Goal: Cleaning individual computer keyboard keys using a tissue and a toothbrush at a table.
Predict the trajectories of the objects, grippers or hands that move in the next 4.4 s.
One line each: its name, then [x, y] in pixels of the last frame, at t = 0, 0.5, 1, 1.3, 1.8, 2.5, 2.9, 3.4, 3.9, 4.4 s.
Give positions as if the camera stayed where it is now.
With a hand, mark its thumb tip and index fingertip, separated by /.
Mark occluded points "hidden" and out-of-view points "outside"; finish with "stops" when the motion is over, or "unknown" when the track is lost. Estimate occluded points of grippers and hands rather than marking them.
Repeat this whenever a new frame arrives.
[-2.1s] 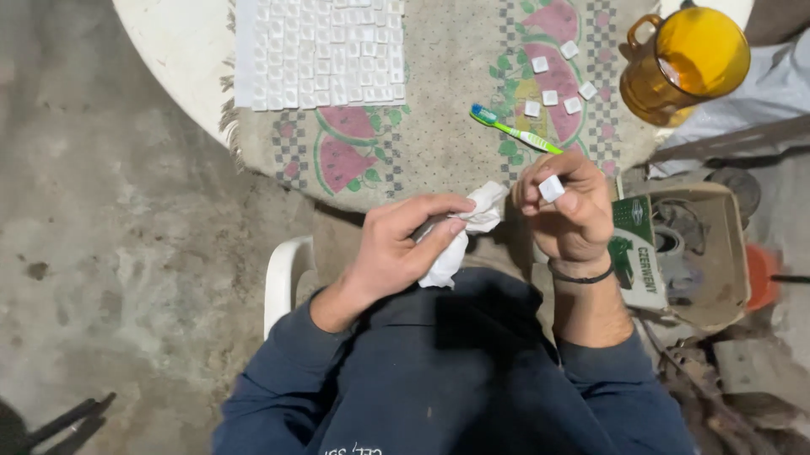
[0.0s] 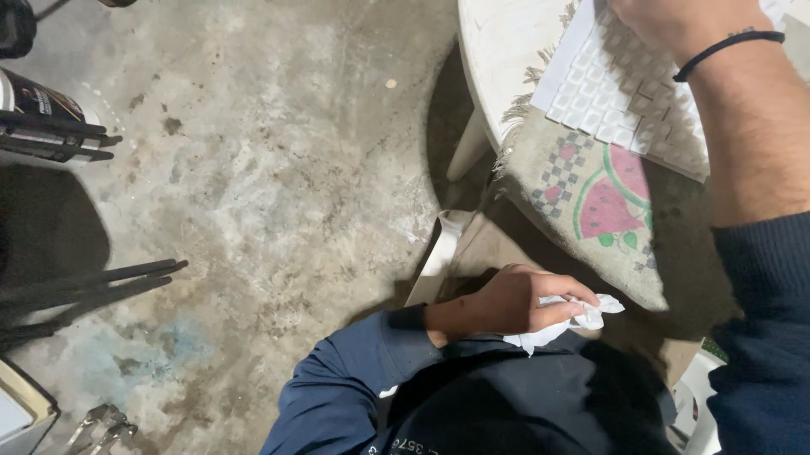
crumpled white tissue: [567, 318] [564, 315] [577, 308] [560, 304] outside outside stops
green and white toothbrush: [798, 253] [798, 253] [798, 253] outside outside outside outside outside outside outside
left hand: [579, 314]/[591, 303] [574, 309]/[588, 299] [575, 311]/[588, 297] [555, 288]/[564, 279] outside outside outside outside outside outside

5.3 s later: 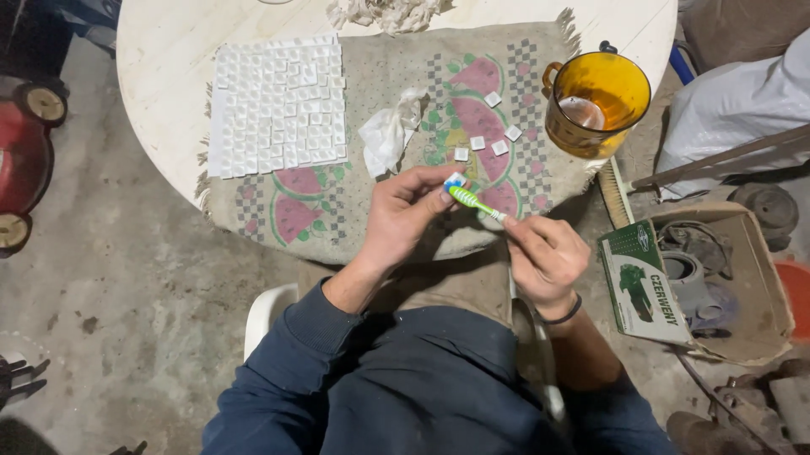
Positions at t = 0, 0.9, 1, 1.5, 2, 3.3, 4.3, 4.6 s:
white keycap: [454, 182] [454, 186] [449, 188] [453, 180] [448, 179] [437, 185] [433, 190] [432, 192]
left hand: [452, 194]/[459, 169] [448, 200]/[452, 177] [456, 205]/[463, 183] [447, 187]/[461, 173] [437, 179]/[459, 169] [436, 198]/[435, 175] [434, 200]/[435, 175] [431, 201]/[431, 178]

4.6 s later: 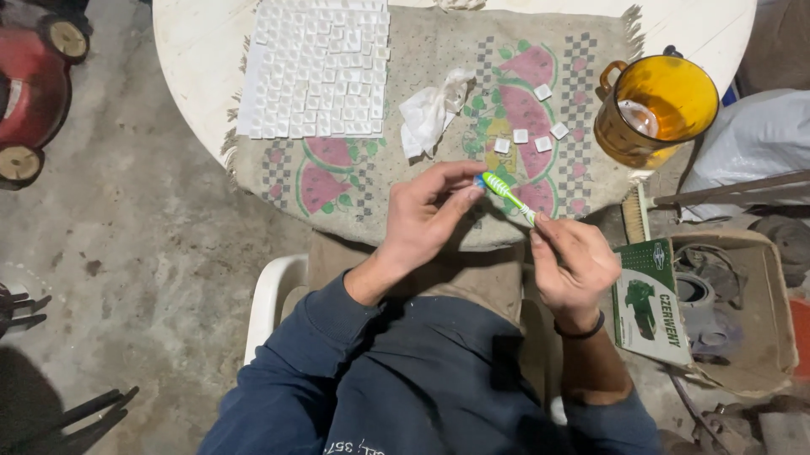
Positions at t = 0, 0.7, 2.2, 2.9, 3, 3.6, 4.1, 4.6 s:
green and white toothbrush: [526, 212] [521, 215] [528, 215] [512, 218] stops
white keycap: [478, 182] [473, 189] [451, 175] [456, 188] [457, 193] [447, 194] stops
left hand: [474, 192]/[478, 167] [466, 194]/[477, 178] [452, 187]/[452, 167] [454, 198]/[459, 176] [459, 204]/[465, 182] [452, 206]/[442, 154] [445, 203]/[430, 153] [448, 201]/[433, 151]
right hand: [539, 231]/[548, 215] [527, 234]/[533, 219] [534, 232]/[541, 219] [524, 234]/[529, 219] [521, 234]/[527, 219] [516, 234]/[518, 222] [532, 234]/[529, 227] [518, 236]/[520, 224]

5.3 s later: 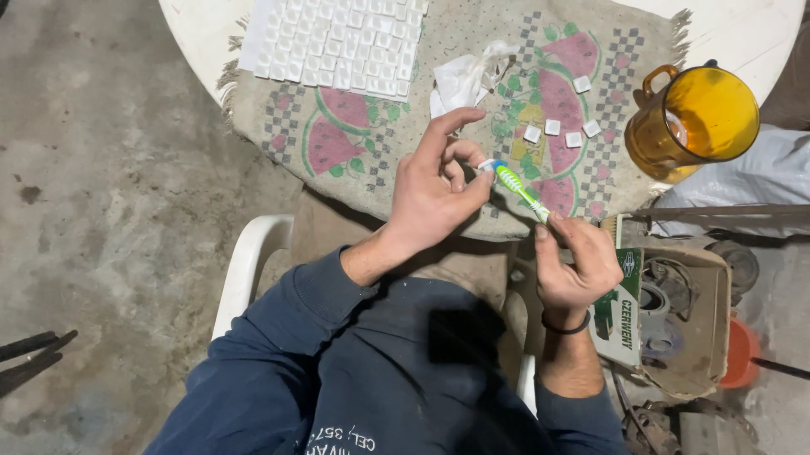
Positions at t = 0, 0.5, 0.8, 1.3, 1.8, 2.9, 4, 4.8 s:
crumpled white tissue: [468, 78] [468, 78] [468, 78] [468, 78] [479, 119] [463, 241] [456, 239] [465, 249]
green and white toothbrush: [538, 209] [556, 205] [597, 133] [559, 65] [563, 76] stops
white keycap: [487, 167] [483, 165] [464, 166] [392, 167] [408, 171] hidden hidden hidden
left hand: [489, 176]/[475, 112] [481, 177]/[468, 112] [456, 175]/[451, 115] [388, 178]/[386, 153] [404, 185]/[402, 159] [453, 234]/[473, 199] [452, 240]/[450, 225] [476, 255]/[462, 232]
right hand: [545, 225]/[557, 215] [557, 224]/[572, 214] [609, 165]/[624, 136] [571, 86]/[566, 62] [486, 118]/[491, 96] [476, 238]/[470, 207] [452, 245]/[476, 224] [479, 252]/[462, 236]

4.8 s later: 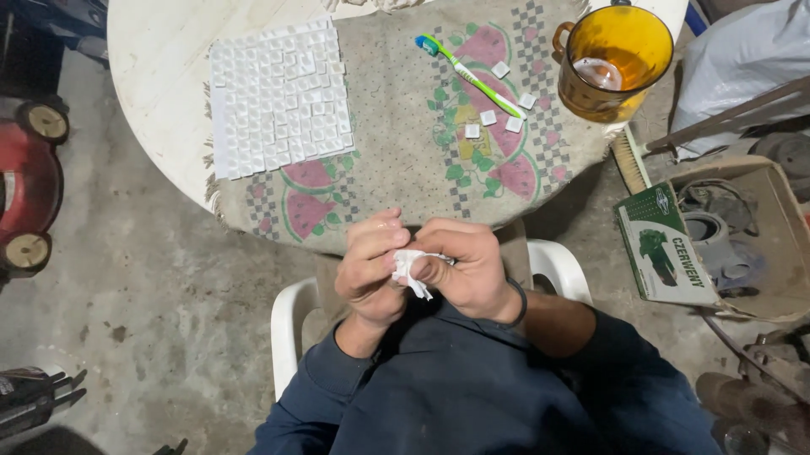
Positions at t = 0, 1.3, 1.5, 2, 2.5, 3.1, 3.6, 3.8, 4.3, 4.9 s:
crumpled white tissue: [414, 269] [400, 198] [404, 206] [402, 211] [407, 202] [394, 207] [372, 273] [367, 325] [353, 324] [341, 309]
white keycap: hidden hidden hidden hidden hidden [409, 205] [422, 185] [419, 182] [405, 181] [362, 152]
left hand: [417, 273]/[398, 258] [393, 211]/[392, 186] [390, 211]/[385, 190] [401, 209]/[393, 181] [403, 211]/[402, 192] [388, 207]/[391, 179] [339, 271]/[349, 251] [350, 317]/[362, 304] [345, 317]/[352, 302] [341, 301]/[352, 292]
right hand: [414, 270]/[406, 259] [409, 201]/[404, 172] [422, 208]/[403, 176] [423, 206]/[411, 158] [422, 208]/[415, 167] [408, 214]/[409, 190] [426, 199]/[423, 177] [424, 189]/[420, 170] [407, 188]/[407, 170] [373, 149]/[359, 156]

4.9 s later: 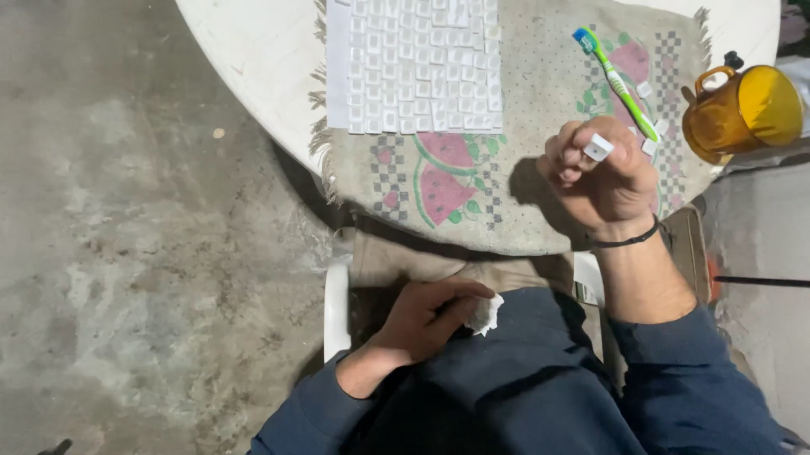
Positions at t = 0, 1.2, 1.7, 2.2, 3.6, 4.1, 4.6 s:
crumpled white tissue: [482, 312] [445, 295] [474, 268] [624, 126] [659, 95] stops
green and white toothbrush: [616, 83] [616, 83] [622, 72] [597, 74] [705, 124] [706, 141] [699, 140]
white keycap: [604, 147] [604, 147] [604, 147] [604, 147] hidden [740, 120] [736, 133]
left hand: [474, 301]/[488, 293] [441, 280]/[456, 273] [442, 256]/[453, 243] [598, 116]/[603, 88] [678, 151]/[676, 134] [766, 126]/[770, 106] [764, 145]/[768, 125]

